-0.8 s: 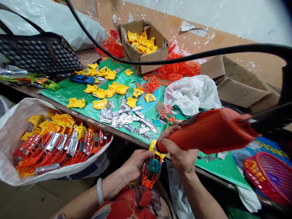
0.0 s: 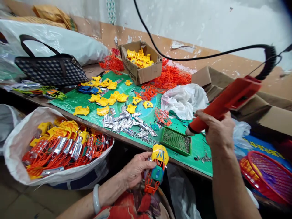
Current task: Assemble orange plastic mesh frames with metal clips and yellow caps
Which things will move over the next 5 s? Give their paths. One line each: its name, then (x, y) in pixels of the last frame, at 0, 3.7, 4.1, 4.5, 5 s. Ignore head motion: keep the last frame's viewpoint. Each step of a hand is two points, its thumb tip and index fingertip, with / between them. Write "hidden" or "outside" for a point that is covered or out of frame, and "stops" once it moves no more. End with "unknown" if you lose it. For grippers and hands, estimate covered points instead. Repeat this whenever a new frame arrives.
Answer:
red electric screwdriver: (224, 105) (252, 65) stops
left hand: (159, 167)/(162, 157) (102, 139)/(101, 140) (105, 137)/(103, 139) (164, 120)/(163, 118) (160, 110)/(158, 108)

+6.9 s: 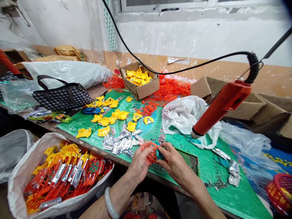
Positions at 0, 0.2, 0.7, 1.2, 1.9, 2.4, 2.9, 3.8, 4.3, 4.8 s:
red electric screwdriver: (220, 108) (220, 108) (220, 108) (220, 108) (220, 108) (220, 108) (223, 100) (213, 127) stops
orange plastic mesh frame: (150, 152) (151, 152) (152, 154) (151, 156) (152, 159) (156, 164) (158, 175) (160, 172) stops
teal plastic piece: (159, 154) (161, 154) (159, 155) (160, 158) (158, 161) (158, 164) (161, 174) (163, 170) stops
left hand: (154, 147)/(153, 144) (155, 148)/(155, 146) (157, 151)/(158, 146) (156, 153)/(157, 149) (156, 157)/(155, 152) (160, 163)/(158, 155) (164, 173)/(162, 166) (166, 170)/(164, 163) (163, 168)/(162, 161) (165, 168)/(163, 164)
right hand: (159, 160)/(154, 149) (159, 158)/(157, 149) (158, 159)/(158, 147) (158, 162)/(158, 149) (156, 164)/(156, 153) (206, 147)/(221, 135) (205, 101)/(207, 96) (189, 128)/(193, 127) stops

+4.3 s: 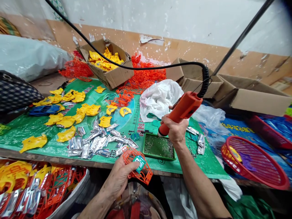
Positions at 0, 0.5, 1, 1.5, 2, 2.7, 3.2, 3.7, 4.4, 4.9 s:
red electric screwdriver: (181, 113) (180, 113) (202, 131) hidden hidden (205, 132) (190, 116) (188, 117) (196, 116) (213, 139)
orange plastic mesh frame: (137, 165) (138, 165) (140, 164) (139, 165) (140, 166) (141, 169) (144, 163) (143, 162) stops
teal plastic piece: (139, 163) (140, 162) (143, 162) (142, 162) (142, 164) (142, 165) (144, 160) (144, 160) (142, 159) (142, 161)
left hand: (140, 161)/(139, 154) (142, 161)/(140, 156) (145, 164)/(143, 155) (145, 164)/(143, 155) (146, 166)/(144, 159) (144, 166)/(145, 158) (146, 164)/(146, 154) (146, 164)/(145, 154) (144, 162)/(142, 152) (144, 164)/(143, 154)
right hand: (162, 117)/(166, 115) (162, 117)/(166, 114) (173, 138)/(180, 115) (163, 150)/(172, 127) (157, 153)/(163, 129) (167, 135)/(176, 117) (169, 120)/(173, 120) (168, 120)/(174, 116) (173, 121)/(179, 116) (179, 147)/(189, 124)

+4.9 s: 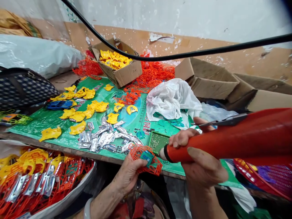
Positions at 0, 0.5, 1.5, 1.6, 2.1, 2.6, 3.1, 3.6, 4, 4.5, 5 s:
red electric screwdriver: (233, 139) (228, 139) (233, 133) (226, 123) (204, 119) (203, 119) (203, 119) (215, 118) (237, 146) (231, 143) (226, 145)
orange plastic mesh frame: (146, 159) (146, 160) (147, 162) (147, 162) (148, 160) (148, 160) (148, 160) (147, 162) (148, 165) stops
right hand: (188, 147)/(200, 124) (183, 147)/(194, 123) (184, 138)/(196, 117) (187, 127)/(198, 114) (181, 121)/(186, 120) (181, 121)/(185, 122) (180, 122)/(185, 122) (186, 123)/(193, 121) (194, 161)/(202, 134) (183, 159)/(189, 134) (176, 160)/(186, 135)

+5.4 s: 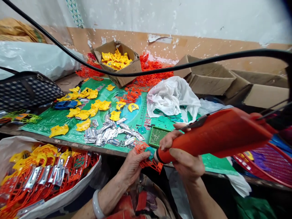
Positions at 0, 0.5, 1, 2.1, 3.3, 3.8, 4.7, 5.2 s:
red electric screwdriver: (214, 136) (210, 112) (208, 78) stops
orange plastic mesh frame: (148, 157) (148, 153) (143, 156) (139, 161) (150, 180) (146, 168) (148, 164) (146, 163)
teal plastic piece: (150, 153) (149, 150) (146, 158) (142, 160) hidden hidden (149, 163) (148, 163)
silver metal clip: hidden (225, 124) (203, 123) (186, 149) (150, 192) (146, 182) (155, 180) hidden
left hand: (154, 151)/(153, 148) (152, 154)/(148, 142) (147, 155)/(145, 148) (137, 163)/(139, 148) (152, 187)/(160, 179) (144, 183)/(153, 174) (143, 179)/(155, 178) (142, 178)/(154, 175)
right hand: (171, 147)/(178, 127) (169, 121)/(176, 120) (201, 118)/(204, 115) (189, 142)/(185, 141) (157, 189)/(151, 185) (157, 184)/(153, 185) (161, 181)/(156, 181) (159, 178)/(153, 175)

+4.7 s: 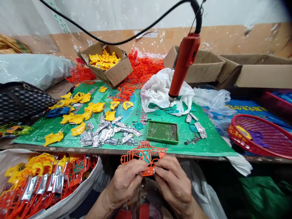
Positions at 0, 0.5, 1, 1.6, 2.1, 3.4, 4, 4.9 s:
red electric screwdriver: (183, 67) (183, 67) (183, 67) (183, 67) (183, 67) (184, 94) (189, 100) (192, 97)
orange plastic mesh frame: (144, 158) (143, 157) (144, 157) (149, 156) (144, 172) (143, 160) (146, 158) (146, 163)
silver metal clip: (152, 172) hidden hidden (145, 170) (146, 185) (143, 154) (146, 153) (148, 155)
left hand: (141, 174)/(152, 170) (141, 173)/(152, 168) (141, 171)/(151, 168) (139, 171)/(144, 173) (144, 183)/(146, 191) (147, 157)/(149, 158) (150, 157)/(155, 157) (152, 159)/(157, 160)
right hand: (159, 172)/(153, 172) (157, 169)/(150, 167) (156, 169)/(149, 167) (160, 169)/(152, 167) (151, 183)/(151, 184) (167, 104)/(170, 98) (171, 107)/(174, 103) (172, 106)/(177, 103)

